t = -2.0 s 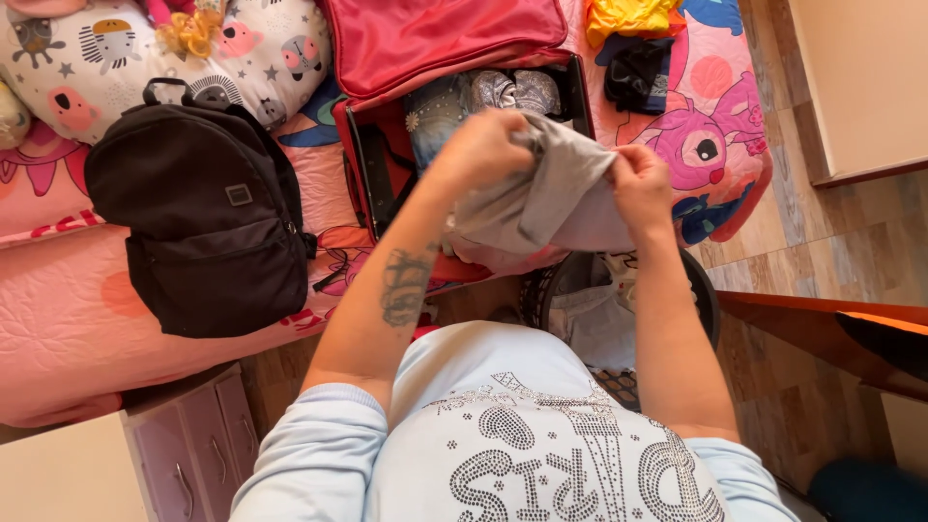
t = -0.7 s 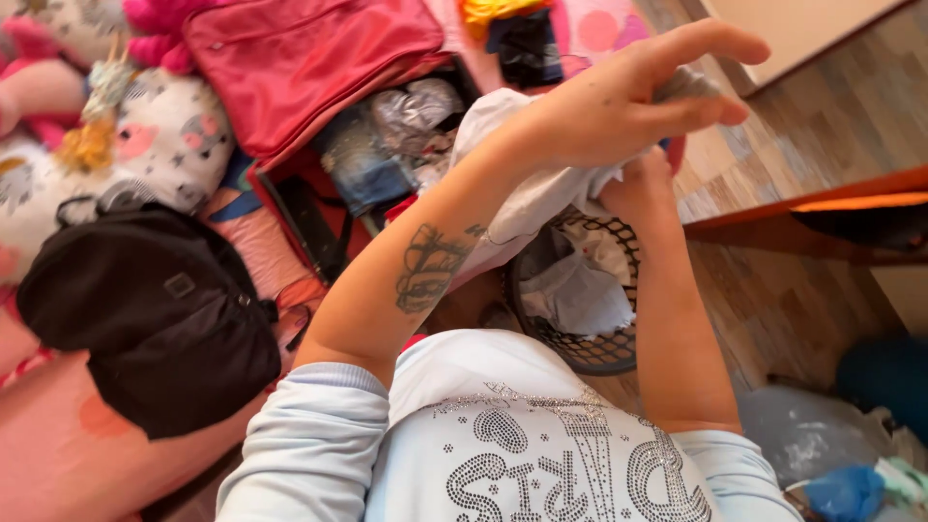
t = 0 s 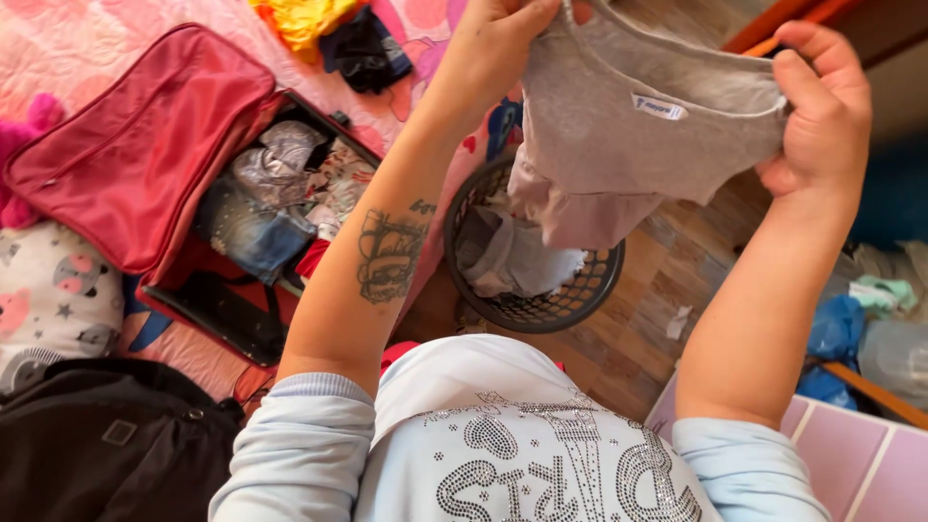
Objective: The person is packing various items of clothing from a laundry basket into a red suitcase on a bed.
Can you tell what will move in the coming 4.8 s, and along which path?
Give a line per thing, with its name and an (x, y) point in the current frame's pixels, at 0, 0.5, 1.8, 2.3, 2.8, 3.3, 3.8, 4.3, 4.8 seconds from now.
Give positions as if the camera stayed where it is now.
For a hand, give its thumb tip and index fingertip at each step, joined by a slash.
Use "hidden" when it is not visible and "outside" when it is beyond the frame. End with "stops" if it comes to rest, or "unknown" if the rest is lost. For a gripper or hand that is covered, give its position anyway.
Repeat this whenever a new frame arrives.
light grey shirt: (626, 138) (582, 169) (588, 217) (546, 233) stops
red and white garment: (312, 260) (312, 260) (312, 260) (312, 260) (312, 260) (312, 260) (313, 237) (358, 232) (484, 188)
left hand: outside/(573, 17) (551, 105)/(558, 56) (549, 175)/(550, 174) (504, 243)/(503, 232) (458, 258)/(452, 248) (394, 291)/(383, 281) (363, 292)/(357, 287) (380, 276)/(376, 274) (432, 227)/(431, 227)
right hand: (785, 56)/(789, 37) (737, 120)/(766, 76) (670, 220)/(674, 203) (608, 257)/(606, 242) (546, 223)/(546, 214) (420, 231)/(418, 221) (388, 273)/(383, 244) (404, 239)/(409, 238) (501, 180)/(493, 170)

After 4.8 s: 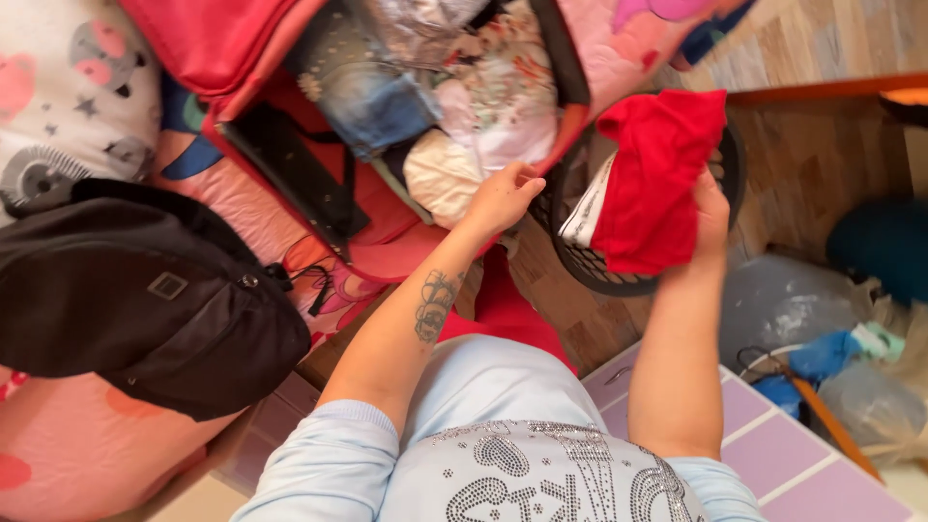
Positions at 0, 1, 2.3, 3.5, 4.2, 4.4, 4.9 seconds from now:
red and white garment: (652, 181) (604, 193) stops
cream white garment: (442, 174) (442, 174) (440, 143) (532, 242) (541, 244) (518, 241) (497, 225)
left hand: (539, 181)/(531, 173) (546, 189)/(531, 175) (435, 165)/(441, 152) (527, 231)/(524, 204) (526, 204)/(524, 196) (489, 182)/(495, 186) (438, 173)/(446, 176)
right hand: (668, 171)/(664, 154) (644, 163)/(640, 151) (463, 213)/(457, 207) (609, 136)/(594, 145) (569, 165)/(563, 150) (537, 194)/(539, 166) (538, 195)/(546, 141)

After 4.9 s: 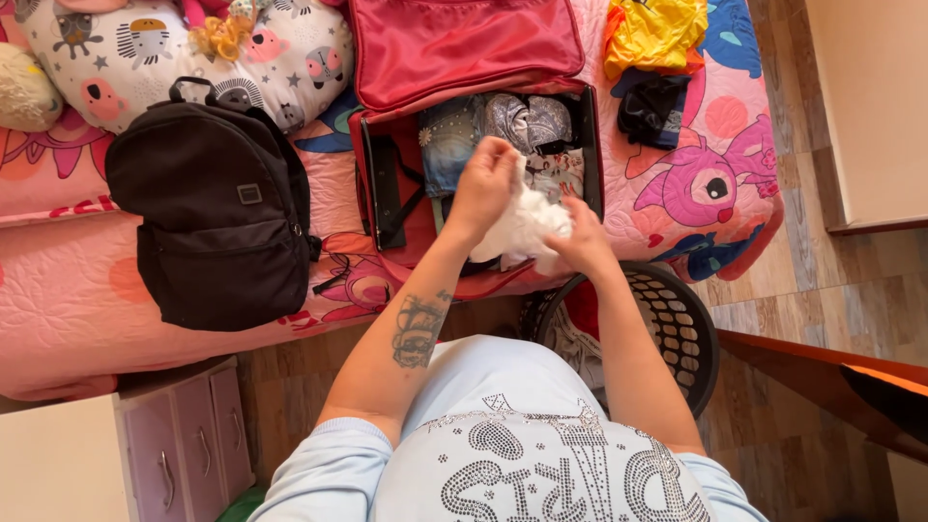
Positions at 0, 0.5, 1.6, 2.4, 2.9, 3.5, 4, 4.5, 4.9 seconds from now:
cream white garment: (525, 225) (530, 241) (541, 223) (547, 212) (562, 198) (512, 199) (550, 189) (518, 227) (561, 214)
left hand: (513, 151)/(516, 157) (567, 171)/(565, 173) (528, 173)/(550, 182) (536, 239)/(534, 203) (487, 192)/(509, 179) (554, 193)/(553, 185) (503, 182)/(502, 163) (563, 170)/(560, 188) (538, 210)/(544, 191)
right hand: (554, 237)/(570, 205) (539, 219)/(545, 210) (595, 194)/(602, 193) (613, 165)/(579, 166) (667, 160)/(645, 147) (562, 183)/(553, 185) (677, 153)/(655, 164) (542, 206)/(536, 188) (614, 174)/(595, 173)

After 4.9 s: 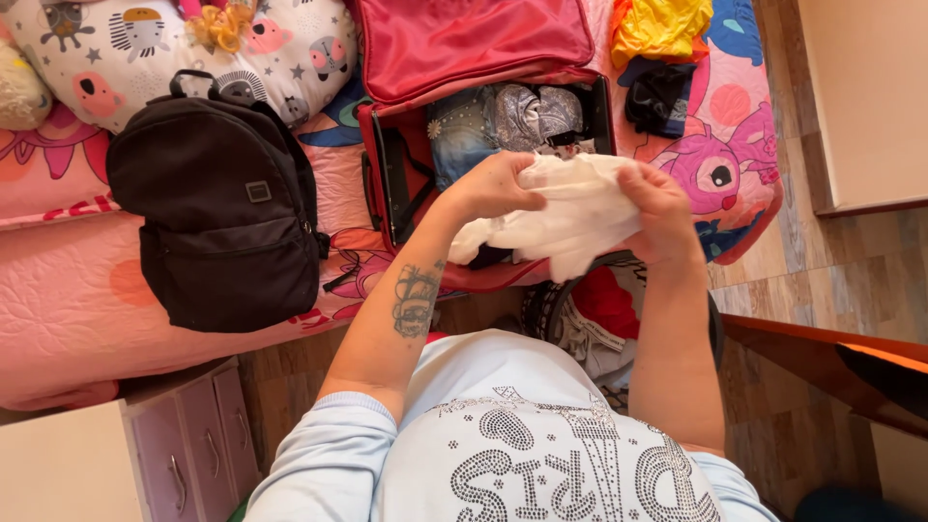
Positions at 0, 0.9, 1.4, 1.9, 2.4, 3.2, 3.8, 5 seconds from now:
cream white garment: (566, 210) (629, 253) (666, 306) (683, 346) (693, 321) (625, 320) stops
blue denim shorts: (461, 133) (461, 133) (461, 133) (461, 133) (461, 133) (461, 133) (461, 133) (506, 63)
left hand: (545, 207)/(550, 188) (656, 226)/(656, 237) (686, 299)/(707, 273) (751, 332)/(775, 329) (727, 282)/(717, 287) (609, 257)/(605, 259) (491, 204)/(486, 201) (506, 145)/(476, 90)
right hand: (621, 170)/(602, 170) (709, 244)/(724, 230) (763, 305)/(763, 286) (778, 335)/(768, 327) (840, 345)/(813, 338) (678, 281)/(684, 268) (538, 200)/(539, 192) (558, 62)/(512, 89)

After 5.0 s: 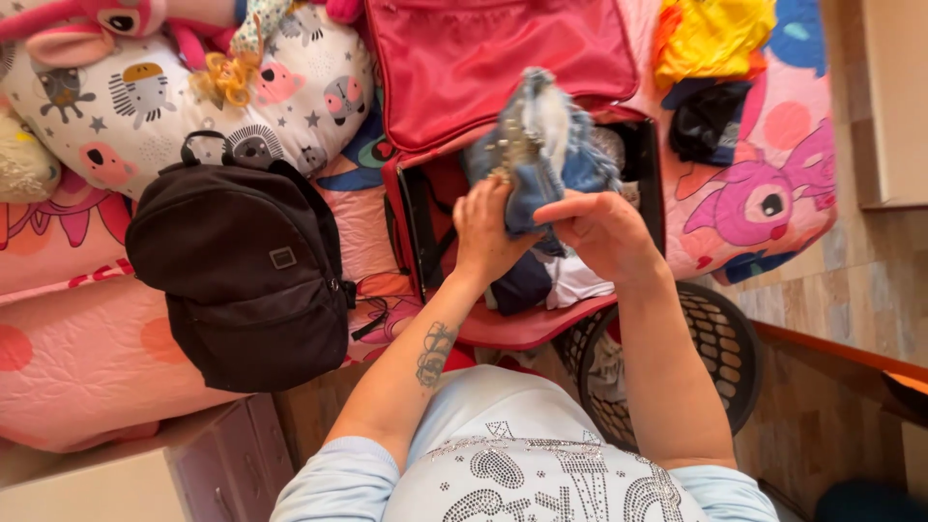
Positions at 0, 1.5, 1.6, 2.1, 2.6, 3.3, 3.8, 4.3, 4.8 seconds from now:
blue denim shorts: (539, 157) (591, 275) (576, 274) (607, 290) (652, 327) (591, 319) (606, 289) (668, 314) (617, 307)
left hand: (537, 236)/(506, 182) (607, 245)/(605, 231) (593, 236)/(600, 227) (630, 311)/(597, 208) (603, 306)/(614, 271) (622, 287)/(677, 330) (592, 251)/(589, 255) (594, 313)/(577, 234) (590, 270)/(604, 277)
right hand: (607, 197)/(551, 212) (622, 272)/(669, 205) (614, 284)/(682, 200) (661, 244)/(660, 224) (723, 273)/(693, 249) (643, 287)/(632, 273) (683, 277)/(673, 274) (797, 291)/(762, 267) (868, 287)/(858, 288)

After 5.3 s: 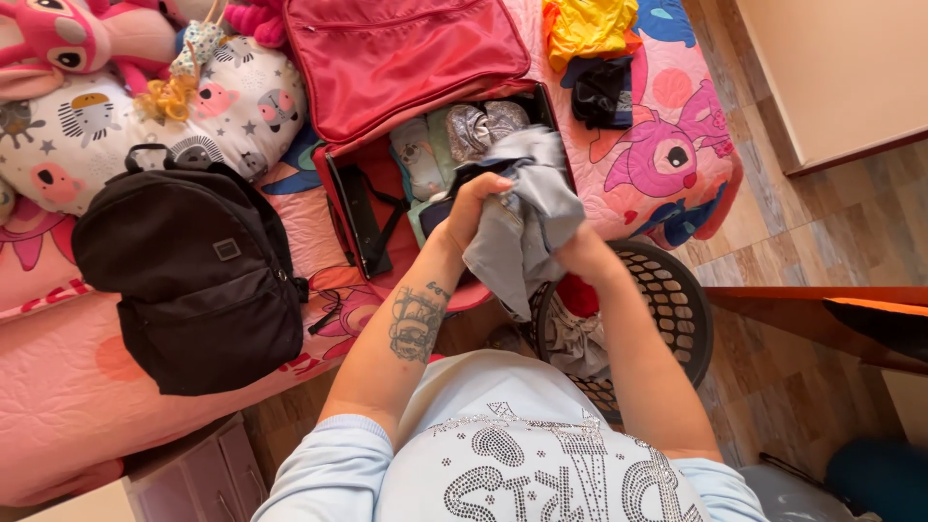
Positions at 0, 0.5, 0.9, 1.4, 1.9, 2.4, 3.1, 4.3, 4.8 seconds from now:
blue denim shorts: (522, 220) (543, 227) (505, 206) (542, 193) (646, 195) (689, 307) (615, 314) stops
dark navy garment: (436, 219) (436, 219) (436, 219) (436, 219) (436, 219) (436, 219) (436, 219) (461, 211) (457, 203)
left hand: (504, 182)/(528, 189) (508, 166)/(552, 203) (414, 139)/(485, 157) (515, 182)/(517, 183) (646, 98)/(653, 112) (760, 226)/(732, 231) (619, 282)/(599, 278) (441, 258)/(436, 260) (441, 260)/(442, 263)
right hand: (544, 225)/(536, 221) (527, 223)/(522, 200) (555, 194)/(549, 177) (634, 155)/(622, 155) (816, 207)/(819, 238) (914, 346)/(926, 359) (694, 303)/(705, 296) (483, 262)/(503, 241) (508, 248)/(506, 244)

